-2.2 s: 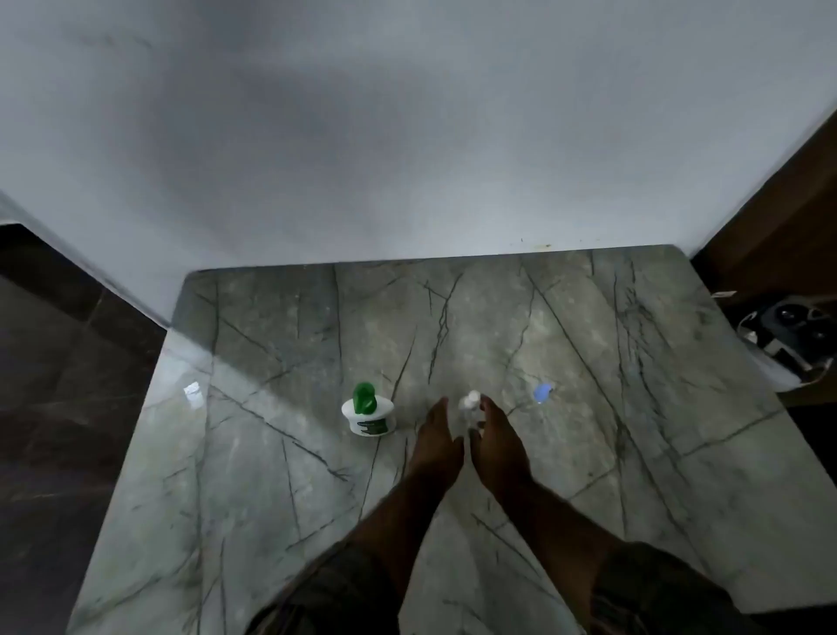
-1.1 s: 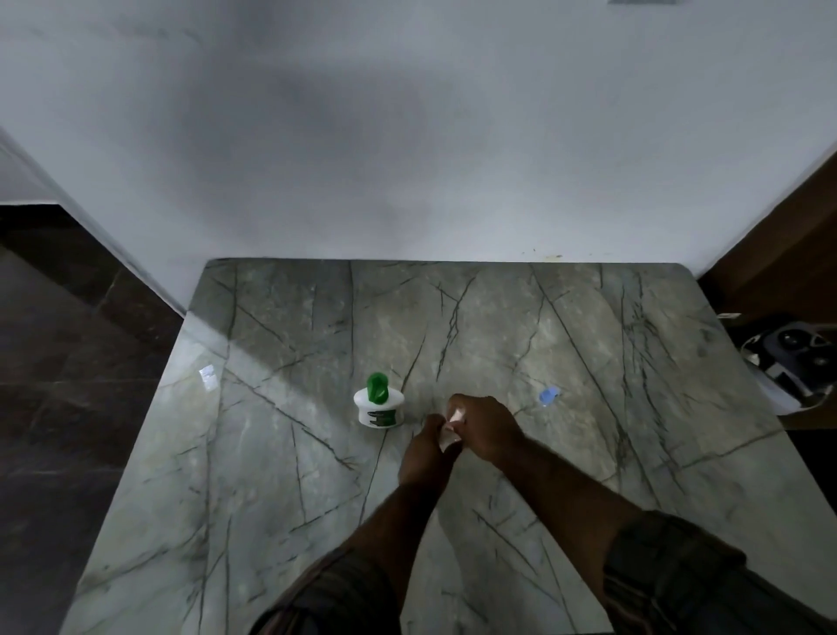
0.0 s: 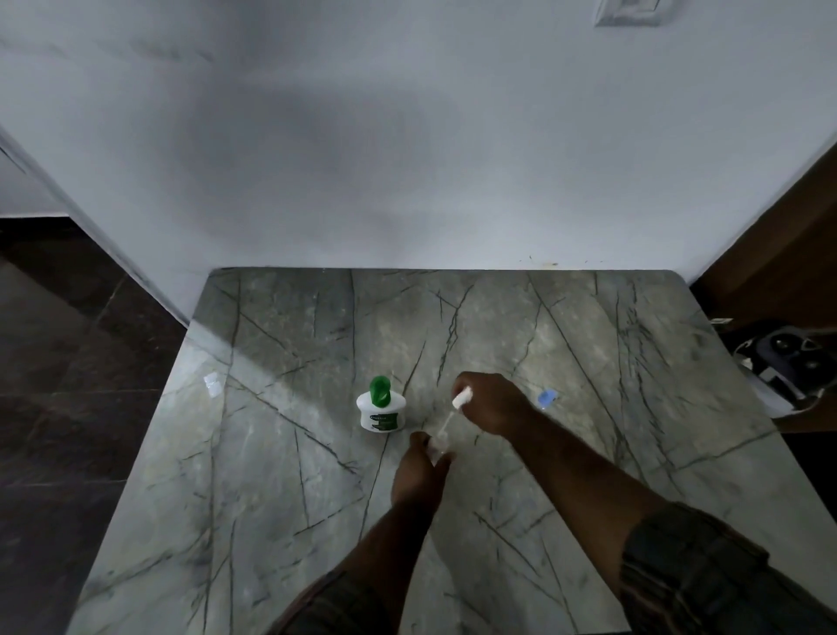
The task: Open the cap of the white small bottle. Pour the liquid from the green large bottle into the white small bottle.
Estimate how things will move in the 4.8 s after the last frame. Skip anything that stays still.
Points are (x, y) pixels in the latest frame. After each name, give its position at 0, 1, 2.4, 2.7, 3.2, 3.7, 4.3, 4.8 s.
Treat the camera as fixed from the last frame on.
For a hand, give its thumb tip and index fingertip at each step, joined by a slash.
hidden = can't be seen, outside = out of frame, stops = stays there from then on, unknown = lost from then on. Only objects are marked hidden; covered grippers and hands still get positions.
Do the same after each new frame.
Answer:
small clear plastic bottle: (437, 448) (379, 455) (374, 428) stops
white spray cap with tube: (462, 398) (477, 421) (525, 423) stops
left hand: (454, 452)/(438, 444) (399, 459)/(381, 449) (394, 435)/(382, 419) stops
right hand: (463, 407)/(458, 402) (465, 425)/(472, 414) (375, 395)/(379, 385) stops

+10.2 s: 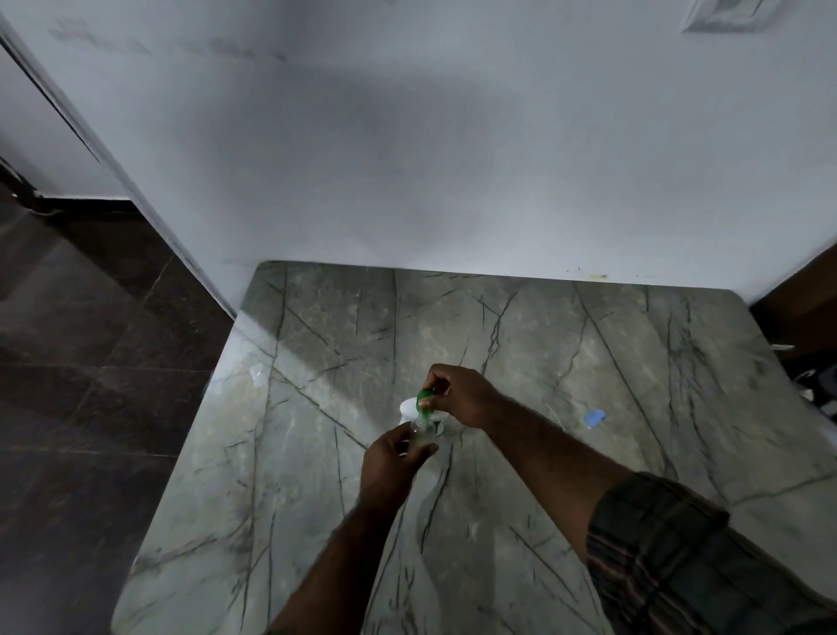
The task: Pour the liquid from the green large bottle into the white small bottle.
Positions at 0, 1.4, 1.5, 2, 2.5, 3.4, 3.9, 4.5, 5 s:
right hand: (420, 405)/(427, 396) (418, 397)/(425, 391) (417, 395)/(425, 389) (419, 392)/(427, 387) (420, 392)/(428, 387) (417, 393)/(426, 388) (417, 393)/(427, 388) (415, 388)/(426, 383) (416, 385)/(427, 382)

